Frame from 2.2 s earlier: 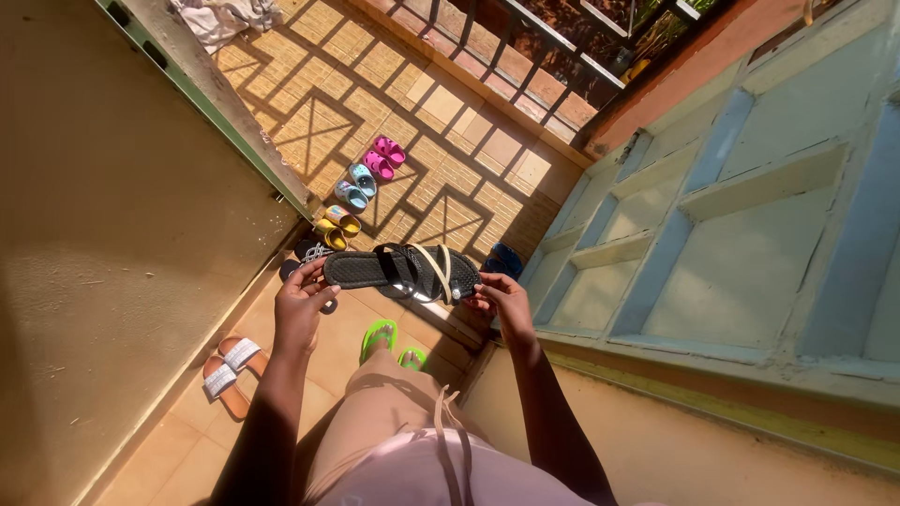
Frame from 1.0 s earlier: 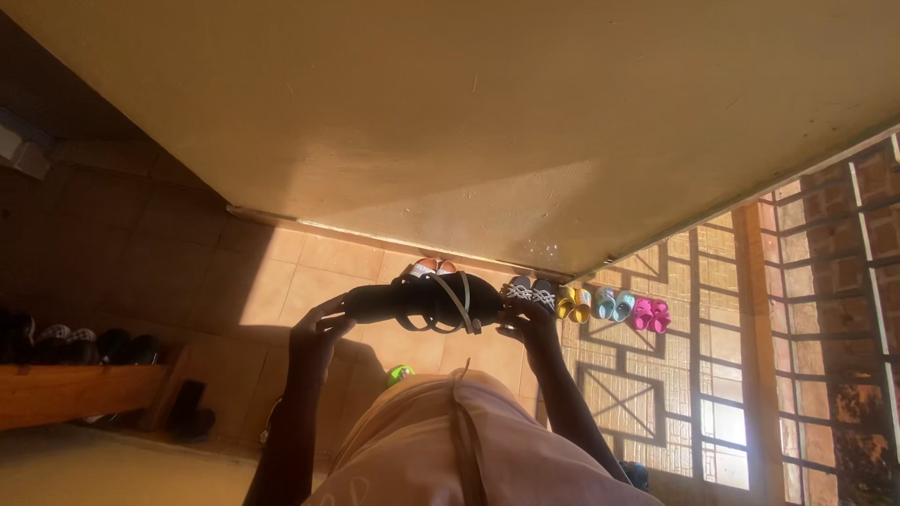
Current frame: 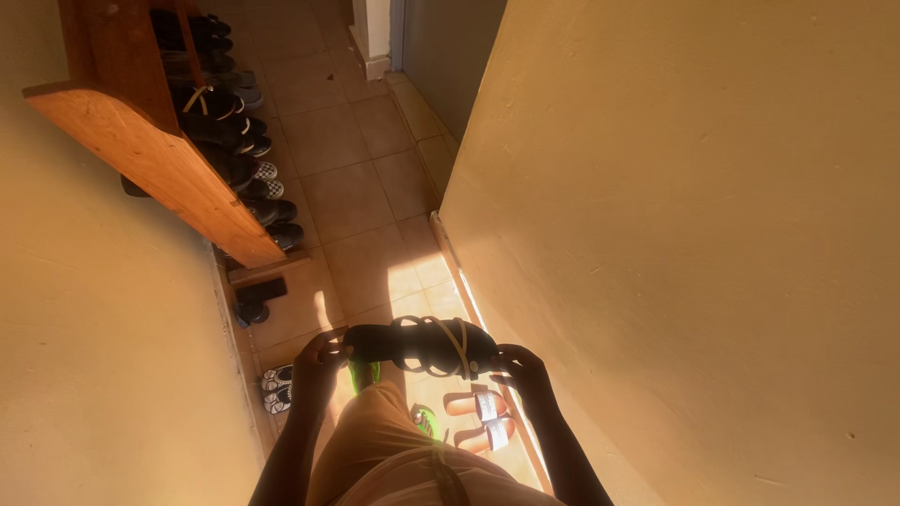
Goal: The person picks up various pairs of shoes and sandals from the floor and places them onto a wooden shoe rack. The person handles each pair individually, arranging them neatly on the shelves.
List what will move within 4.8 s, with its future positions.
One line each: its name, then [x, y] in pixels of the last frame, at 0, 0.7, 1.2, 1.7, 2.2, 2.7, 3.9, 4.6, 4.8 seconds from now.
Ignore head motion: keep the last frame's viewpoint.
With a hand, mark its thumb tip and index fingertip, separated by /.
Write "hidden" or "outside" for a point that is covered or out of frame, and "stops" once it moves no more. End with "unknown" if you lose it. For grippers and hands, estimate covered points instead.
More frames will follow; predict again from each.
black sandal with cream straps: [422, 346] [346, 196] [367, 111] [339, 62] outside [224, 10] [216, 82] [193, 57] [193, 57]
left hand: [348, 351]/[345, 332] [274, 205]/[272, 197] [299, 111]/[302, 106] [303, 91]/[302, 89] [284, 17]/[291, 21] [259, 23]/[265, 28] [236, 80]/[235, 96] [224, 66]/[224, 74] [215, 26]/[210, 30]
right hand: [500, 360]/[495, 354] [413, 193]/[421, 203] [424, 123]/[436, 121] [387, 57]/[383, 52] [317, 4]/[317, 8] [271, 10]/[268, 15] [224, 81]/[222, 83] [201, 13]/[208, 34] outside

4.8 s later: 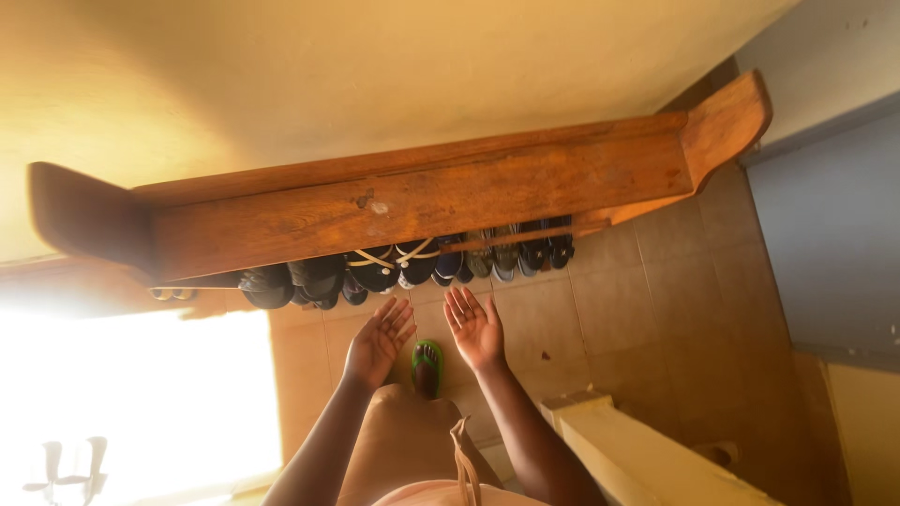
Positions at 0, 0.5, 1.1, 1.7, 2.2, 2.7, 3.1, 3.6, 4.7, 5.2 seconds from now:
left hand: [375, 314]/[393, 299] [313, 400]/[317, 351] outside outside outside outside outside outside [59, 487]/[71, 494] [59, 490]/[68, 493]
right hand: [491, 297]/[464, 288] [489, 325]/[460, 314] [304, 346]/[265, 362] [99, 424]/[60, 451] outside outside outside outside [42, 453]/[62, 444] [69, 447]/[88, 436]

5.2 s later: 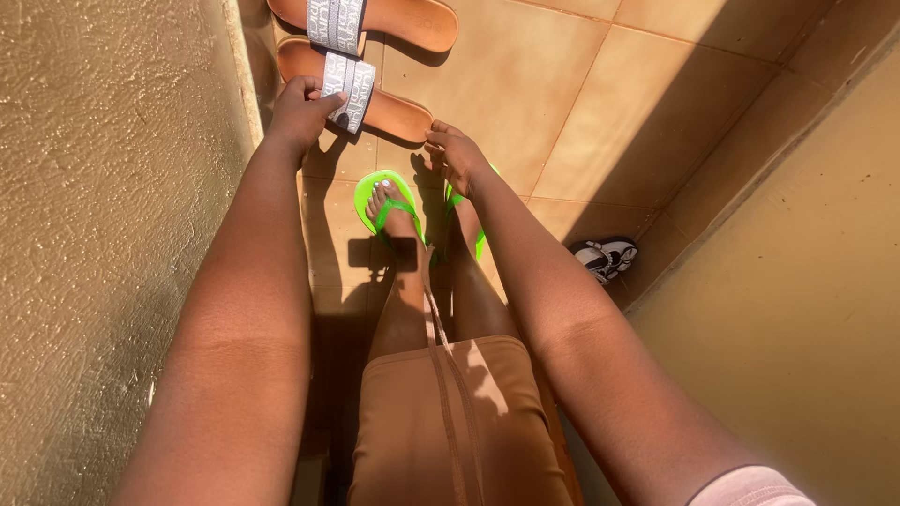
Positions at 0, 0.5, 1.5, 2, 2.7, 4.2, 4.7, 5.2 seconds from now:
brown slide with white patterned band: [356, 93] [418, 197] outside outside outside outside outside outside
left hand: [344, 100]/[330, 95] [396, 202]/[395, 203] outside outside outside outside outside outside
right hand: [427, 132]/[428, 123] [441, 205]/[439, 202] outside outside outside outside outside outside

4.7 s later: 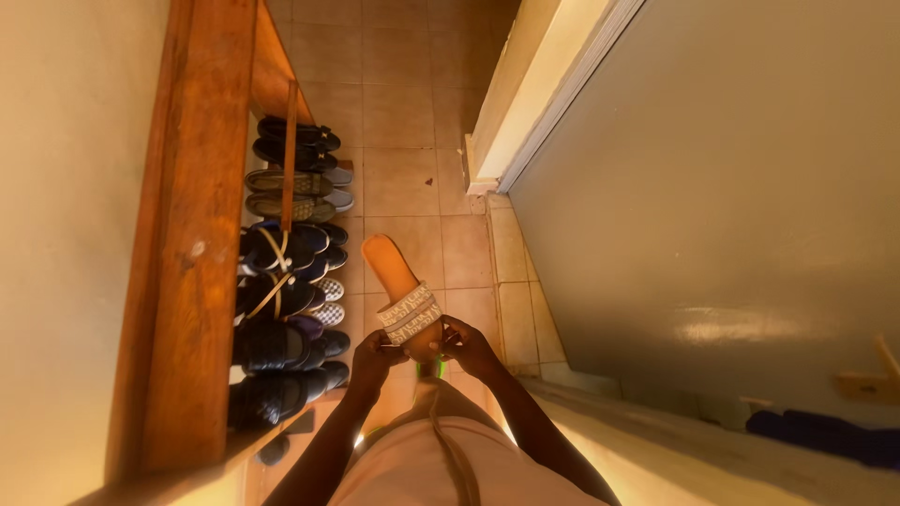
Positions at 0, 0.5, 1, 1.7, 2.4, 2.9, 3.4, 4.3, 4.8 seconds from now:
brown slide with white patterned band: [404, 298] [382, 219] [321, 166] [290, 160] [291, 173] [285, 170] [293, 171] [291, 169] [285, 168]
left hand: [405, 352]/[402, 336] [393, 267]/[388, 258] [352, 210]/[345, 210] [314, 183]/[309, 188] [297, 190]/[291, 200] [311, 203]/[308, 207] [307, 176]/[300, 190] [315, 179]/[305, 187] [355, 219]/[353, 221]
right hand: [432, 346]/[431, 323] [420, 258]/[416, 239] [364, 186]/[361, 175] [315, 158]/[309, 153] [303, 171]/[307, 172] [321, 162]/[324, 171] [306, 170]/[306, 170] [315, 170]/[313, 174] [358, 139]/[376, 135]

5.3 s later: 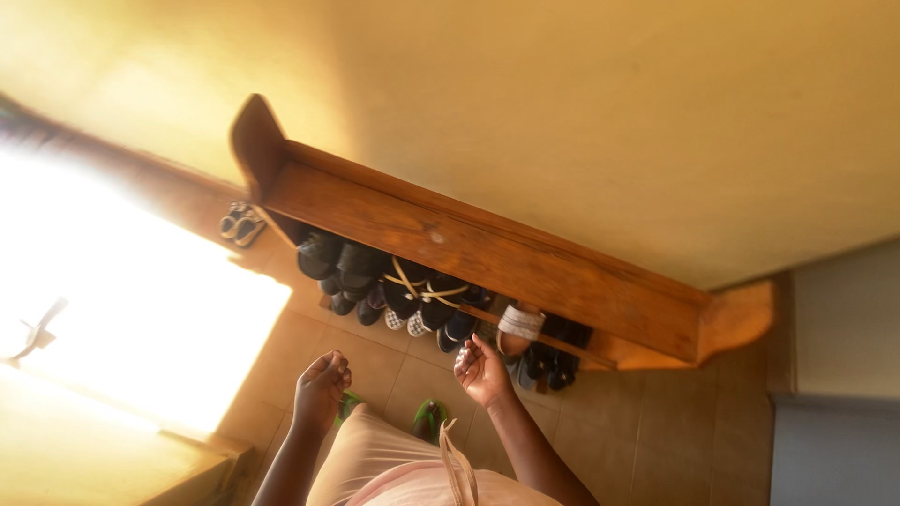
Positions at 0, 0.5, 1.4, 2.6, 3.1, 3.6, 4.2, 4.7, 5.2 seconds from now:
brown slide with white patterned band: [39, 330] [39, 330] [39, 330] [39, 330] [39, 330] [39, 330] [39, 330] [39, 322] [12, 293]
left hand: [337, 361]/[343, 360] [124, 400]/[133, 413] [9, 428]/[20, 399] outside outside outside outside [11, 317]/[15, 337] outside
right hand: [475, 339]/[471, 346] [347, 319]/[334, 324] [168, 223]/[152, 237] outside outside outside outside [31, 289]/[53, 283] [8, 257]/[30, 253]

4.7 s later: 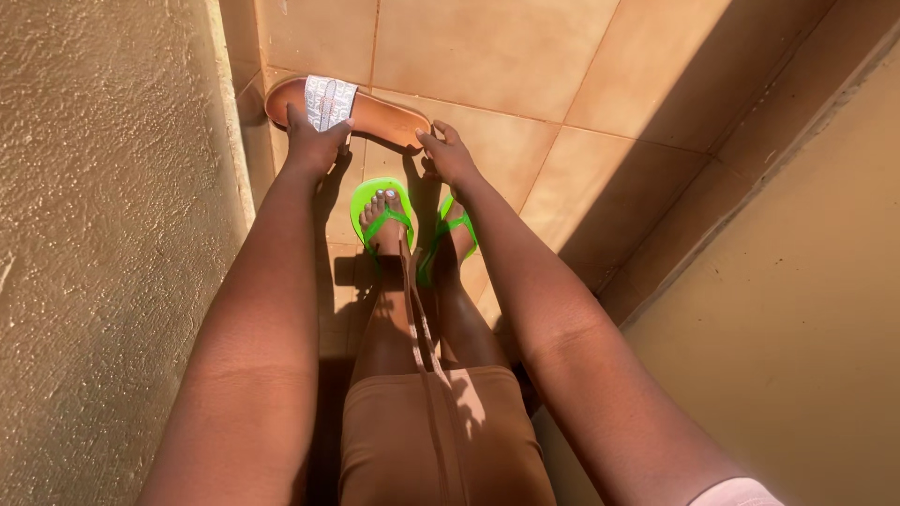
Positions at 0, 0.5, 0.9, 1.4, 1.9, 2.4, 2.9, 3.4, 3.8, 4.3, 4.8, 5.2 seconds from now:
brown slide with white patterned band: [349, 112] [408, 194] [638, 474] outside outside outside outside outside outside outside outside outside
left hand: [347, 123]/[305, 111] [382, 170]/[386, 176] outside/[625, 496] unknown
right hand: [418, 135]/[437, 126] [486, 190]/[501, 184] [804, 502]/[778, 416] unknown

